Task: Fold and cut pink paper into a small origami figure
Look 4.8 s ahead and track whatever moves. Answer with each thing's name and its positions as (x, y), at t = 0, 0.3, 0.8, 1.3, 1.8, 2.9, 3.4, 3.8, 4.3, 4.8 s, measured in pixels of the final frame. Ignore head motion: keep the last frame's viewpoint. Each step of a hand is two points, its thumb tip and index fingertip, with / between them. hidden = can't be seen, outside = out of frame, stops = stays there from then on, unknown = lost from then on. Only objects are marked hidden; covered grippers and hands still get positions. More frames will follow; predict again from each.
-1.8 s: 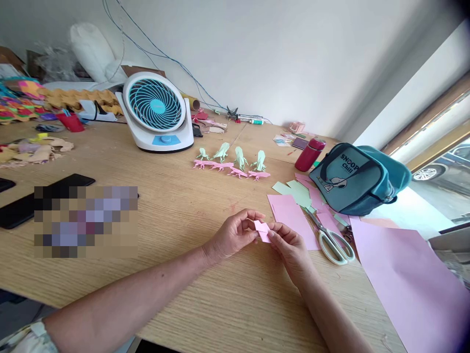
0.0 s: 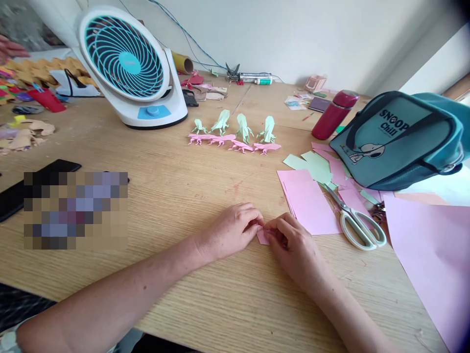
small folded pink paper: (263, 235) (263, 236) (263, 242) (267, 247) (268, 247) (265, 244) (264, 242) (263, 242) (271, 246) (272, 246)
left hand: (259, 226)/(261, 231) (257, 224)/(260, 229) (256, 233)/(258, 237) (263, 243)/(262, 247) (267, 245)/(261, 242) (258, 244)/(258, 247) (248, 243)/(269, 247) (247, 244)/(263, 250) (260, 245)/(270, 250) (264, 246)/(272, 251)
right hand: (270, 233)/(264, 236) (271, 230)/(264, 233) (270, 234)/(265, 238) (275, 242)/(267, 246) (278, 242)/(272, 249) (271, 243)/(265, 251) (278, 262)/(260, 248) (278, 263)/(261, 249) (291, 265)/(269, 250) (283, 263)/(269, 258)

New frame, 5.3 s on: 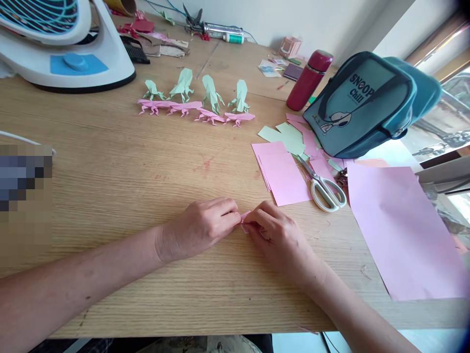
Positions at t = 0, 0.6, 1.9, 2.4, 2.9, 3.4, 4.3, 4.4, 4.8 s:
left hand: (239, 221)/(236, 227) (235, 220)/(235, 226) (235, 215)/(232, 220) stops
right hand: (249, 223)/(245, 228) (247, 220)/(246, 226) (247, 221)/(247, 228) (257, 235)/(240, 229) (257, 239)/(236, 225) (255, 237)/(235, 226) (254, 237)/(240, 233) (255, 238)/(241, 233) (256, 242)/(241, 226)

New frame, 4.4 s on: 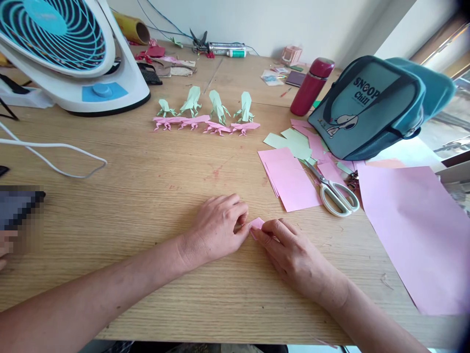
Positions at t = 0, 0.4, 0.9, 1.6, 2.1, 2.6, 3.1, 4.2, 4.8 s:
small folded pink paper: (256, 226) (257, 227) (258, 227) (255, 227) (261, 233) (264, 234) (264, 238) (258, 235) (262, 227)
left hand: (249, 220)/(240, 225) (249, 220)/(240, 226) (250, 220)/(241, 224) (248, 225)/(248, 227) (249, 225)/(249, 226) (251, 228)/(250, 227) (254, 233)/(255, 234) (261, 226)/(249, 233) (259, 220)/(252, 218)
right hand: (265, 245)/(251, 239) (267, 248)/(251, 232) (267, 247)/(251, 233) (268, 242)/(252, 238) (260, 233)/(260, 230) (270, 236)/(267, 241) (269, 240)/(265, 243) (257, 233)/(257, 243) (261, 229)/(259, 214)

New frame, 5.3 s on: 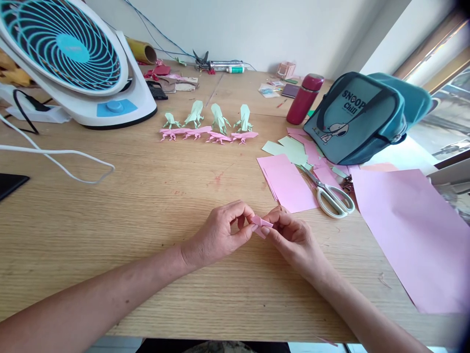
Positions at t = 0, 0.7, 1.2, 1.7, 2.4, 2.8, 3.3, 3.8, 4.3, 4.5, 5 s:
small folded pink paper: (261, 226) (252, 237) (255, 238) (255, 238) (256, 237) (253, 234) (254, 233) (257, 236) stops
left hand: (254, 224)/(255, 229) (250, 230)/(254, 234) (255, 237)/(252, 240) (253, 235)/(249, 242) (254, 234)/(250, 240) (249, 242)/(255, 245) (247, 245)/(259, 240) (255, 237)/(254, 241) (258, 233)/(252, 241) (260, 232)/(253, 239) (256, 231)/(253, 239)
right hand: (259, 228)/(262, 231) (264, 233)/(258, 234) (263, 235)/(260, 240) (261, 234)/(258, 239) (264, 233)/(261, 239) (268, 241)/(258, 248) (267, 240)/(262, 248) (265, 237)/(263, 244) (271, 238)/(265, 240) (280, 255)/(262, 243) (275, 249)/(258, 241)

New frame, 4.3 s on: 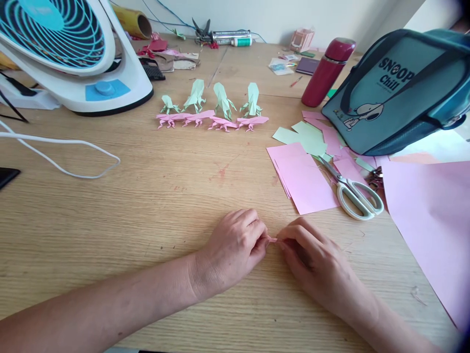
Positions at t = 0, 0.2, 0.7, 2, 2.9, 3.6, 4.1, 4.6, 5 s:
small folded pink paper: (270, 240) (271, 241) (271, 241) (263, 237) (263, 244) (264, 247) (258, 225) (260, 224) (261, 222)
left hand: (268, 236)/(261, 245) (271, 236)/(262, 243) (266, 235)/(262, 243) (262, 235)/(268, 238) (265, 238)/(271, 233) (268, 243)/(265, 246) (265, 212)/(258, 213) (257, 216)/(252, 217) (258, 215)/(258, 214)
right hand: (284, 243)/(277, 246) (294, 264)/(273, 250) (289, 259)/(269, 247) (286, 259)/(272, 253) (288, 262)/(273, 253) (304, 251)/(285, 242) (259, 213)/(256, 218) (263, 216)/(259, 221) (263, 219)/(261, 224)

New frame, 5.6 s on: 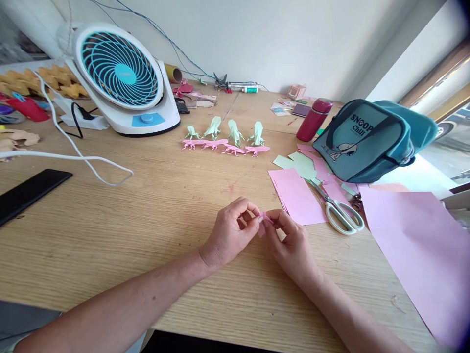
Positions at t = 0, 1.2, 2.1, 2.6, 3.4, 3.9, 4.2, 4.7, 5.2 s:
small folded pink paper: (263, 225) (261, 227) (264, 228) (262, 225) (264, 239) (268, 234) (266, 231) (261, 225) (261, 229)
left hand: (258, 218)/(260, 219) (264, 217)/(259, 222) (268, 213)/(264, 224) (267, 214)/(263, 221) (272, 229)/(262, 237) (272, 227)/(267, 230) (272, 228)/(269, 227) (269, 219)/(259, 224) (268, 221)/(265, 222)
right hand: (265, 223)/(263, 227) (260, 225)/(263, 236) (263, 221)/(268, 235) (259, 225)/(264, 237) (273, 224)/(264, 217) (272, 225)/(274, 225) (270, 222)/(274, 225) (268, 228)/(265, 225) (262, 230)/(267, 233)

